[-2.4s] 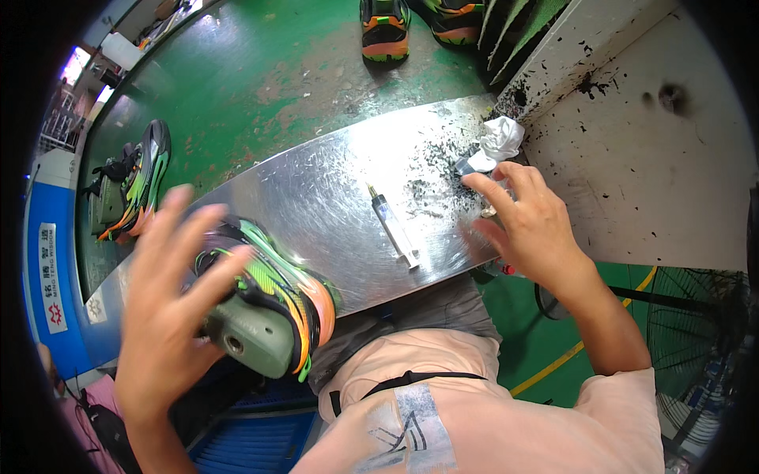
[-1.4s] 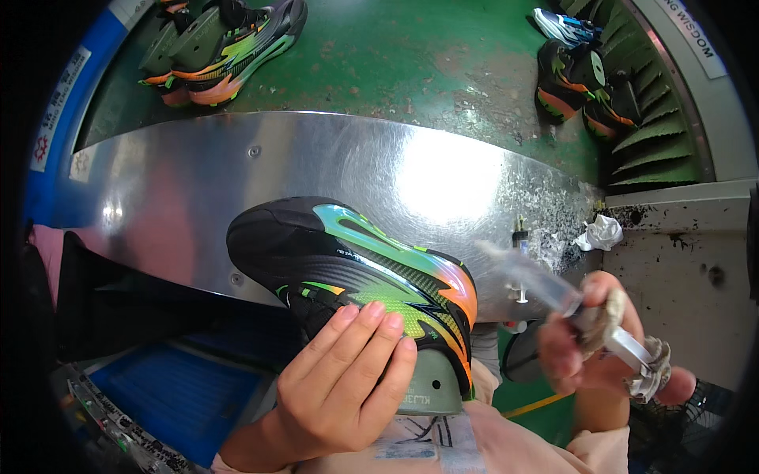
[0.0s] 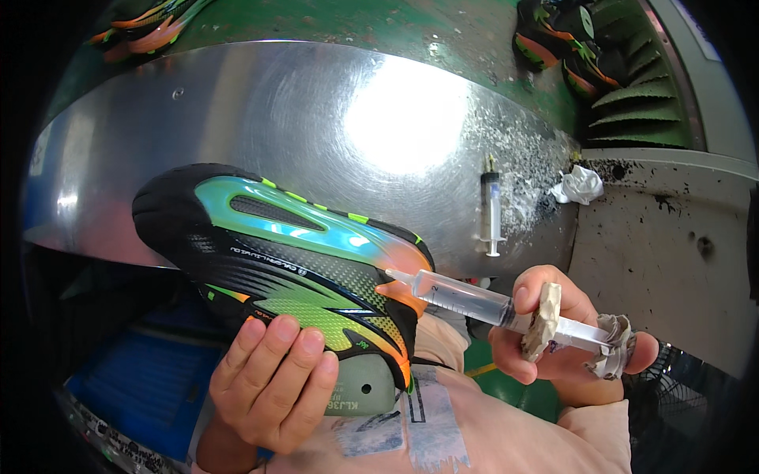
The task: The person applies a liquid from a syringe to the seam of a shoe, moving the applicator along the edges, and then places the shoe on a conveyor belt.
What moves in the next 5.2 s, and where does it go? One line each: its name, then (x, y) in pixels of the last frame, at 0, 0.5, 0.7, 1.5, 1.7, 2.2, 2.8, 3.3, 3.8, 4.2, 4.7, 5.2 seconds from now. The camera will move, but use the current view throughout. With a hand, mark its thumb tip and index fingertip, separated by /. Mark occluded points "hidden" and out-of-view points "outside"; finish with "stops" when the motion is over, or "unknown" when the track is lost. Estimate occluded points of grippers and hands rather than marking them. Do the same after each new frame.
black, green and orange sneaker: (291, 267) (297, 261) (298, 257) (294, 245) (296, 244) (296, 243) (342, 215) (425, 180) (371, 1) (539, 27) (536, 21) (536, 21)
black, green and orange sneaker: (160, 24) (160, 24) (160, 24) (160, 24) (160, 24) (160, 24) (160, 24) (160, 24) (160, 24) (160, 24) (193, 29) (192, 142)
large syringe with taped grips: (516, 315) (522, 349) (495, 347) (447, 356) (453, 349) (486, 358) (538, 268) (547, 252) (602, 223) (575, 246) (575, 241) (552, 253)
left hand: (314, 372)/(325, 357) (313, 370)/(322, 361) (315, 370)/(326, 358) (328, 374)/(338, 357) (326, 370)/(336, 352) (325, 364)/(333, 343) (345, 262)/(382, 221) (435, 155)/(465, 50) outside (558, 30)/(592, 30) (176, 1)/outside (119, 153)/(98, 54)

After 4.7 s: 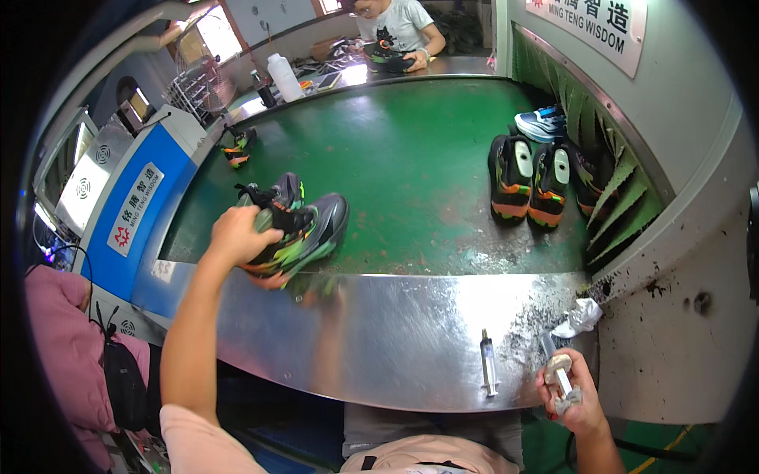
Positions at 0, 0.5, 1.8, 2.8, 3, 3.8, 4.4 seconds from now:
black, green and orange sneaker: (294, 241) (304, 323) (346, 381) (348, 399) (351, 397) (349, 389) (352, 388)
large syringe with taped grips: (557, 367) (544, 382) (351, 351) (435, 425) (440, 430) (383, 416) (335, 397)
left hand: (278, 236)/(259, 224) (267, 327)/(245, 274) (355, 435)/(363, 421) (346, 452)/(353, 442) (349, 452)/(355, 443) stops
right hand: (570, 413)/(556, 351) (527, 428)/(540, 364) (425, 346)/(336, 342) (529, 434)/(427, 419) (525, 455)/(436, 424) (385, 377)/(389, 397) (297, 367)/(371, 397)

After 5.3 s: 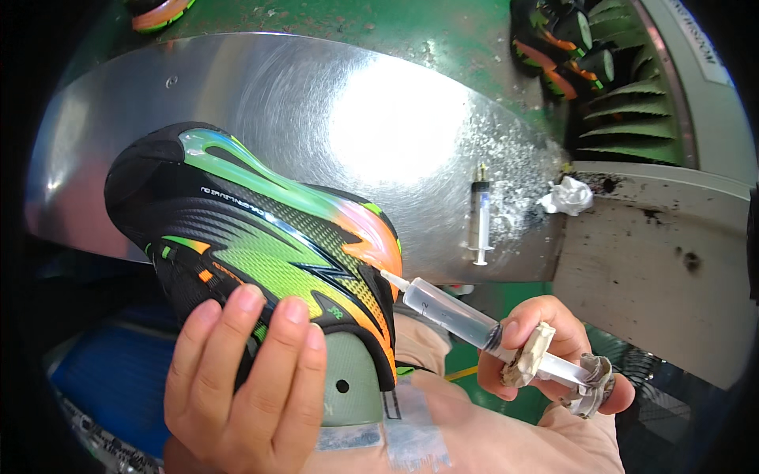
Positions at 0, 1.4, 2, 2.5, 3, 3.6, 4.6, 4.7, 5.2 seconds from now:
black, green and orange sneaker: (261, 249) (355, 194) (278, 187) (282, 190) (256, 199) (282, 189) (288, 191) (298, 189) (299, 115)
large syringe with taped grips: (498, 338) (569, 233) (436, 211) (474, 213) (559, 221) (525, 297) (529, 268) (567, 254) (552, 216)
left hand: (300, 367)/(299, 338) (288, 253)/(271, 243) (212, 282)/(208, 279) (218, 277)/(210, 278) (212, 272)/(202, 287) (225, 278)/(218, 287) (233, 282)/(226, 286) (236, 278)/(229, 281) outside/(265, 0)
right hand: (653, 399)/(500, 327) (626, 289)/(567, 209) (365, 300)/(444, 170) (409, 310)/(496, 157) (576, 251)/(553, 188) (640, 278)/(556, 259) (654, 272)/(518, 239) (672, 263)/(556, 216) (537, 256)/(559, 224)

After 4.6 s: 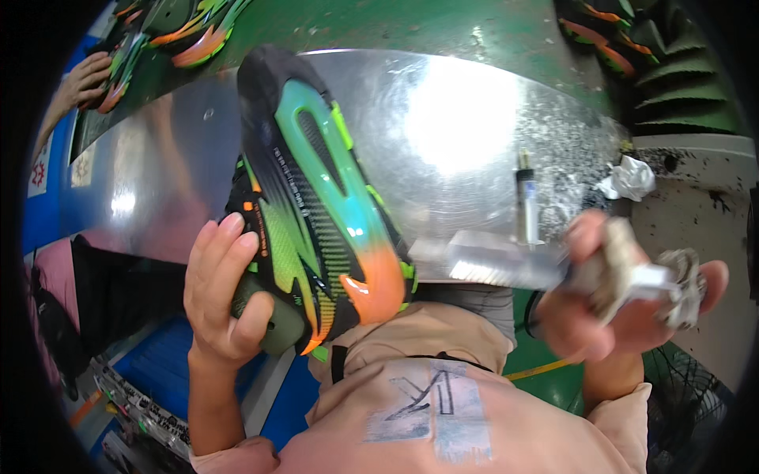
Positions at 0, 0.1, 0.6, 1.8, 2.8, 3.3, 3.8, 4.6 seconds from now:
black, green and orange sneaker: (318, 201) (327, 199) (312, 131) (332, 253) (316, 272) (323, 250) (376, 204) (459, 232)
large syringe with taped grips: (569, 270) (616, 251) (615, 201) hidden (615, 219) stops
small syringe with black collar: (528, 204) (528, 204) (528, 204) (198, 196) (310, 320) (576, 299) (589, 229) (577, 268)
left hand: (274, 287)/(263, 291) (276, 283)/(266, 286) (217, 36)/(249, 38) (261, 329)/(265, 312) (244, 340)/(240, 321) (250, 300)/(195, 247) (282, 280)/(202, 178) (420, 311)/(361, 269)
right hand: (713, 280)/(548, 238) (736, 266)/(593, 207) (599, 249)/(620, 210) (203, 60)/(220, 186) (577, 460)/(468, 376) (665, 344)/(585, 340) (626, 283)/(565, 264) (589, 332)/(554, 299)

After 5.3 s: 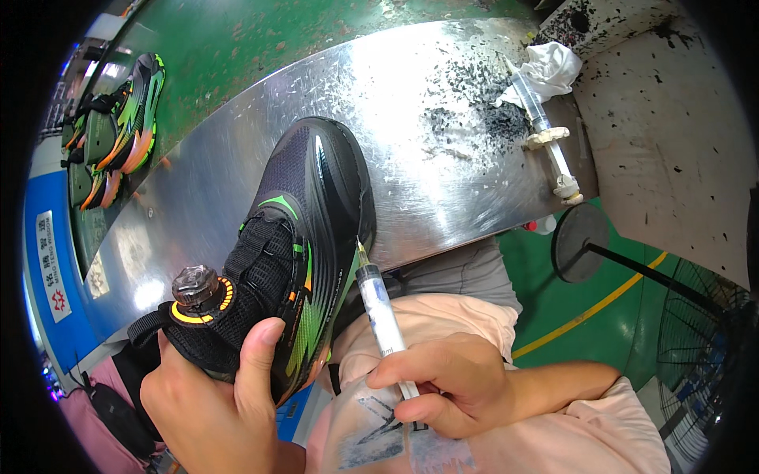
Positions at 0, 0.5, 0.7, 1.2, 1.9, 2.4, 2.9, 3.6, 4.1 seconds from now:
black, green and orange sneaker: (291, 255) (257, 268) (262, 293) (259, 286) outside outside stops
black, green and orange sneaker: (130, 118) (130, 118) (130, 118) (130, 118) (130, 118) (130, 118) (167, 199) (219, 302) (220, 297)
small syringe with black collar: (383, 318) (468, 130) (379, 175) (361, 163) (454, 131) (493, 135) (472, 140) (408, 156) (136, 281)
left hand: (255, 319)/(216, 323) (197, 328)/(156, 278) (223, 354)/(170, 331) (242, 357)/(166, 315) outside/(186, 9) (123, 94)/(91, 93) (148, 245)/(139, 219) (200, 359)/(195, 343) (208, 360)/(206, 346)
right hand: (398, 426)/(372, 374) (440, 199)/(448, 132) (376, 258)/(369, 172) (369, 253)/(347, 179) (456, 196)/(445, 146) (504, 184)/(497, 148) (495, 140)/(486, 120) (493, 144)/(445, 176) (85, 238)/(130, 273)

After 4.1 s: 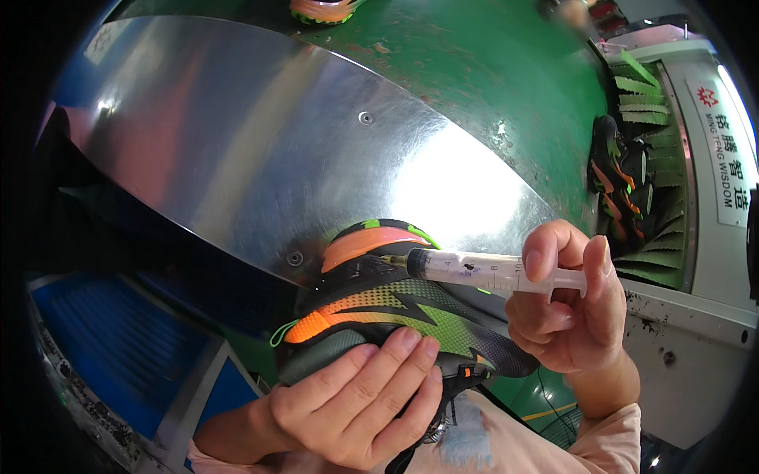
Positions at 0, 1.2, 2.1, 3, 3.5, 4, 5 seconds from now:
black, green and orange sneaker: (397, 308) (410, 335) (611, 325) (604, 326) (614, 351) (605, 358) (579, 339)
small syringe with black collar: (480, 270) (555, 386) (565, 349) (570, 333) (551, 361) (525, 381) (564, 286)
left hand: (414, 388)/(425, 372) (370, 394)/(376, 389) (399, 359)/(470, 251) (495, 367)/(476, 345) (500, 361)/(486, 346) (507, 353)/(483, 350) (508, 340)/(459, 332)
right hand: (603, 232)/(507, 268) (625, 420)/(571, 408) (603, 371)/(565, 364) (579, 359)/(561, 347) (548, 399)/(544, 379) (514, 430)/(523, 407) (525, 306)/(559, 279)

